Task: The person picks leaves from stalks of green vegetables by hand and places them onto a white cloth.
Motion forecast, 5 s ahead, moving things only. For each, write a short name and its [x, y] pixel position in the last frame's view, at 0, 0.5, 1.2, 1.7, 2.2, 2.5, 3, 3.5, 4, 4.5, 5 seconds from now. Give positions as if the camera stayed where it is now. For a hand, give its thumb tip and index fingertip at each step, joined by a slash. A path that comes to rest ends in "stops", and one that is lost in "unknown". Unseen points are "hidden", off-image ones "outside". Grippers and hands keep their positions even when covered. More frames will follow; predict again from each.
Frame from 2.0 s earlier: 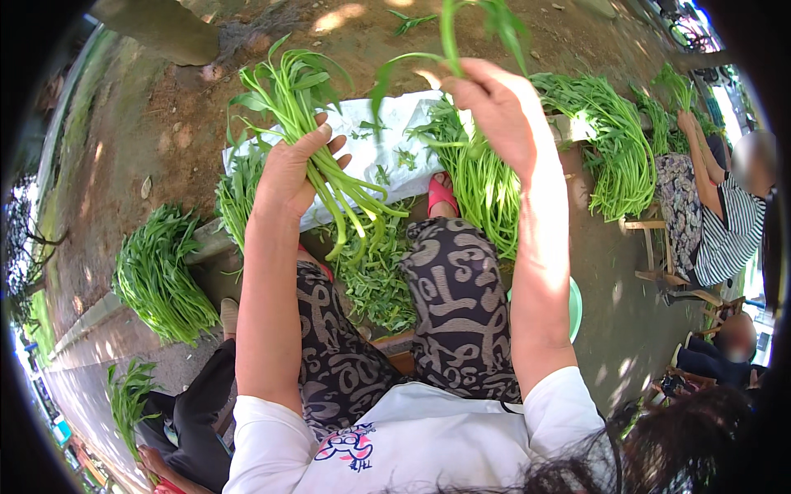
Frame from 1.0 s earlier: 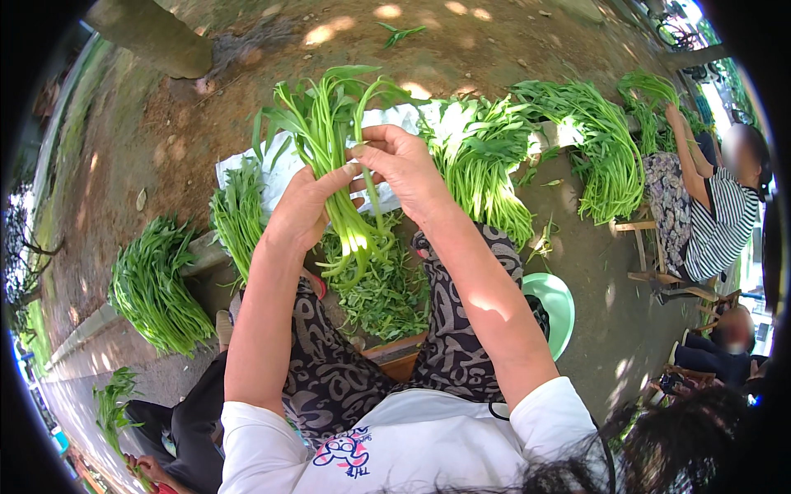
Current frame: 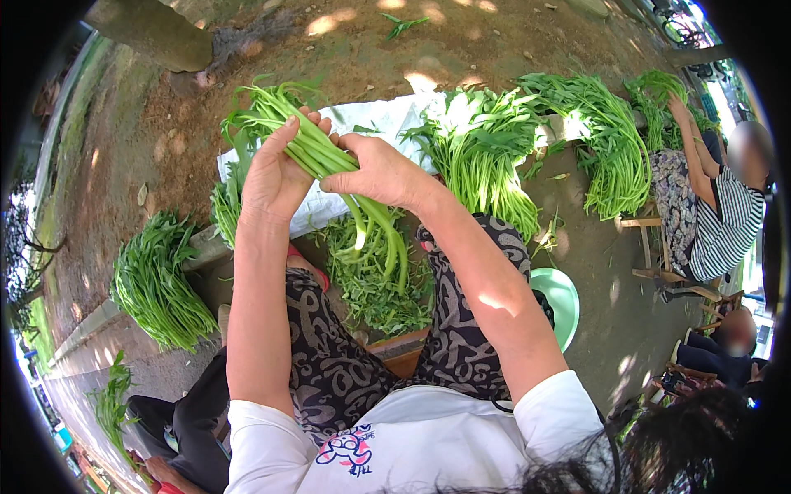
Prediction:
bunch of leafy green stalks: [314, 148] [309, 145] [282, 143] [234, 145] [226, 153] [221, 154] [228, 160] [229, 157] stops
left hand: [292, 119]/[308, 110] [296, 119]/[312, 110] [286, 125]/[291, 116] [235, 117]/[245, 114] [216, 124]/[223, 122] [212, 124]/[216, 128] [204, 132]/[207, 140] [208, 137]/[214, 137] [209, 135]/[216, 134] stops
right hand: [327, 188]/[332, 163] [331, 193]/[329, 180] [314, 202]/[322, 174] [367, 170]/[364, 159] [376, 195]/[367, 184] [375, 194]/[371, 184] [358, 186]/[367, 182] [352, 179]/[355, 174] [348, 174]/[351, 174] [353, 167]/[358, 165] [347, 170]/[348, 166]

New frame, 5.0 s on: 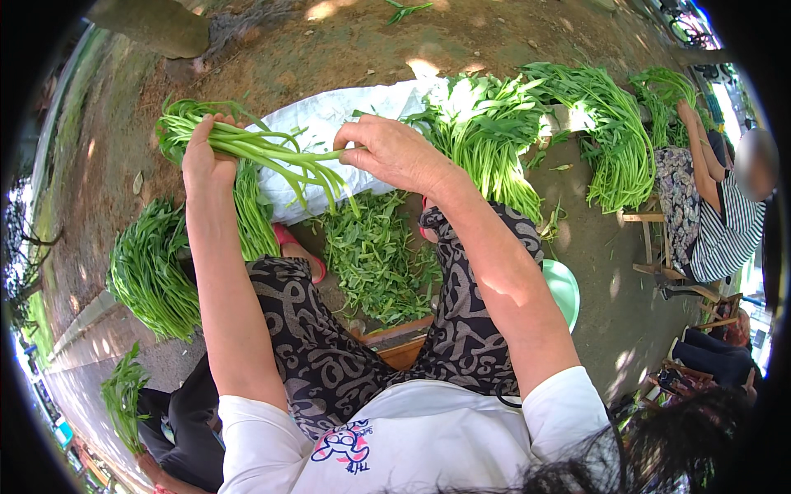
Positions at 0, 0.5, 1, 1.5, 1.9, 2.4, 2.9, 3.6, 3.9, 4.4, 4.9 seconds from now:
left hand: [207, 118]/[214, 116] [211, 115]/[219, 114] [209, 116]/[217, 115] [218, 113]/[225, 112] [215, 115]/[222, 114] [218, 109]/[226, 105] [214, 104]/[220, 102] [201, 107]/[212, 100] [193, 114]/[206, 109] stops
right hand: [348, 154]/[349, 150] [354, 146]/[360, 142] [342, 155]/[344, 152] [354, 141]/[355, 140] [338, 158]/[338, 152] [332, 163]/[336, 159] [349, 138]/[357, 137] [360, 133]/[364, 129] [359, 129]/[366, 129] [357, 118]/[361, 116] [365, 110]/[370, 113]

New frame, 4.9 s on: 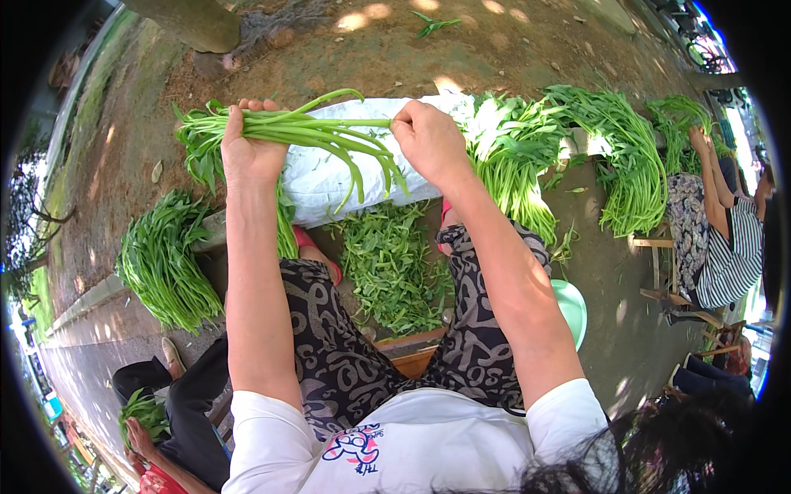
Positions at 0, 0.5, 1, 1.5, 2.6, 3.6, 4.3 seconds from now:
bunch of leafy green stalks: [267, 126] [248, 135] [143, 172] [267, 208] [257, 211] stops
short green stem piece: hidden [427, 99] [409, 106] [393, 116] [375, 138] [340, 285] [340, 256]
left hand: [231, 109]/[244, 104] [218, 114]/[226, 112] [163, 155]/[169, 161] [281, 232]/[270, 235] [270, 307]/[258, 287] [339, 287]/[335, 277] [343, 264]/[343, 257]
right hand: [400, 123]/[404, 126] [427, 97]/[430, 101] [410, 108]/[412, 109] [394, 119]/[397, 118] [379, 147]/[368, 140] [329, 278]/[324, 264] [354, 265]/[354, 260]

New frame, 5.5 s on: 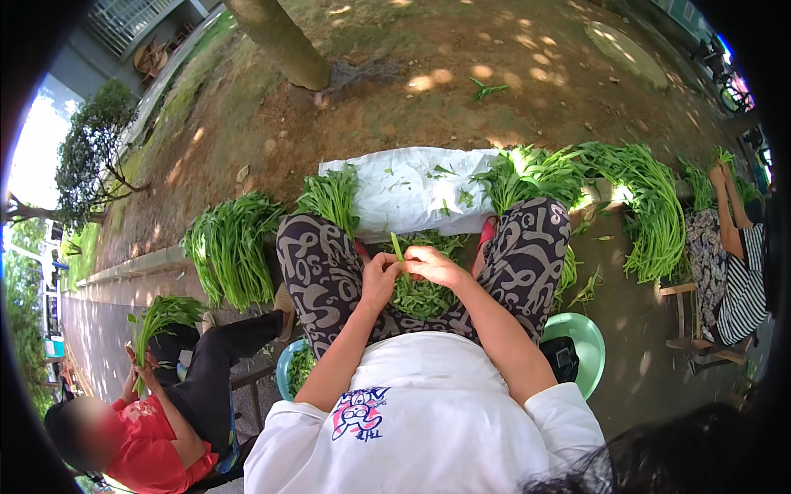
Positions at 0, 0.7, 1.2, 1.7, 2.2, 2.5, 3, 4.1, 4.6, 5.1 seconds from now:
short green stem piece: [399, 253] [402, 241] [402, 246] [389, 240] [391, 246] [381, 245] [379, 242] [369, 244] [364, 244] [361, 244]
left hand: [398, 262]/[396, 261] [398, 257]/[398, 250] [403, 263]/[402, 265] [391, 255]/[393, 257] [396, 259]/[395, 254] [388, 252]/[389, 250] [398, 259]/[394, 262] [387, 256]/[383, 249] [389, 259]/[385, 253] [369, 247]/[370, 242]

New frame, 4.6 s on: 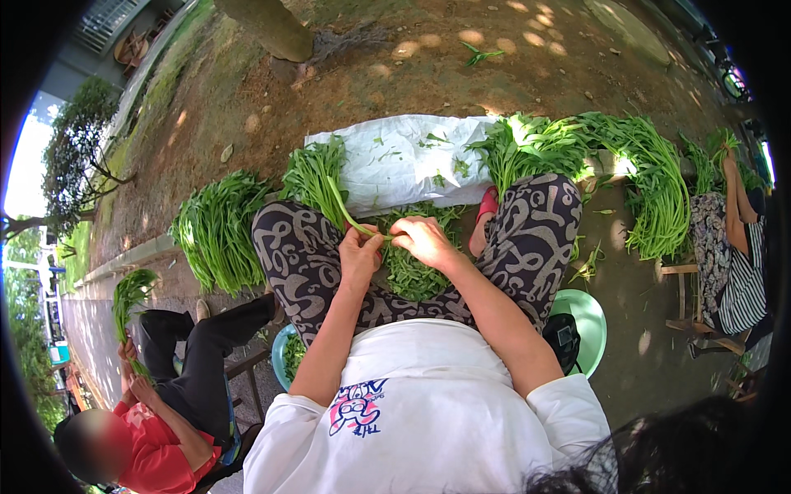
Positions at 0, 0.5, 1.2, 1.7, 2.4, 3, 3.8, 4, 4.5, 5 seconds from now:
short green stem piece: [352, 221] [350, 222] [349, 219] [345, 224] [355, 221] [359, 230] [362, 226] stops
left hand: [380, 236]/[376, 230] [358, 224]/[359, 219] [361, 224]/[361, 219] [353, 223]/[354, 220] [363, 223]/[361, 218] [372, 228]/[368, 225] [369, 227]/[370, 225] [372, 228]/[373, 224] [383, 232]/[383, 227] [381, 231]/[379, 227]
right hand: [397, 239]/[398, 234] [404, 236]/[408, 231] [405, 238]/[404, 232] [417, 208]/[415, 211] [395, 230]/[395, 229] [404, 219]/[401, 223] [390, 233]/[386, 228] [391, 237]/[389, 234] [398, 227]/[395, 229] [416, 215]/[413, 215]

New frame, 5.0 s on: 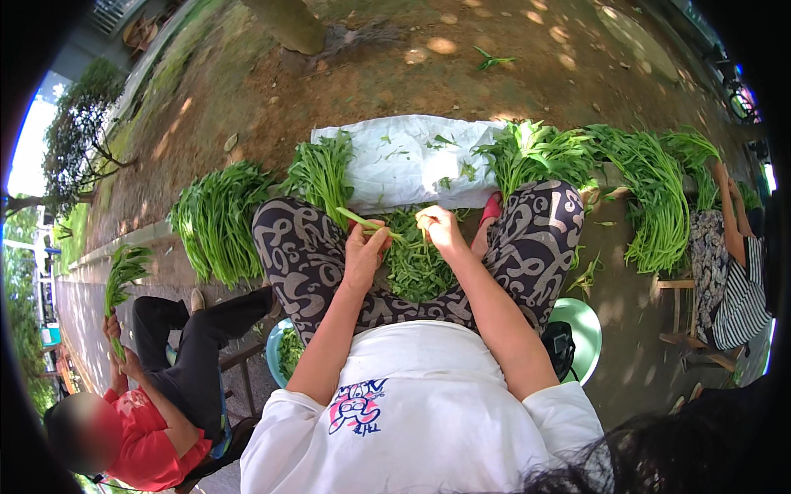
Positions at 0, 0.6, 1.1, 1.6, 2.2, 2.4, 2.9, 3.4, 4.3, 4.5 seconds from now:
short green stem piece: [368, 224] [404, 234] [411, 228] [417, 221] [405, 227] [405, 224] [434, 214] [415, 227] [404, 237] [404, 245]
left hand: [385, 230]/[383, 226] [399, 248]/[394, 242] [390, 240]/[387, 234] [394, 247]/[392, 234] [399, 243]/[398, 244] [394, 240]/[395, 244] [401, 245]/[403, 249] [398, 245]/[398, 242] stops
right hand: [419, 216]/[417, 217] [406, 222]/[403, 217] [426, 210]/[424, 211] [436, 201]/[434, 194] [413, 212]/[411, 212] [417, 213]/[415, 213] [447, 193]/[447, 194] [416, 214]/[417, 213] [402, 235]/[402, 238] [403, 235]/[403, 238]

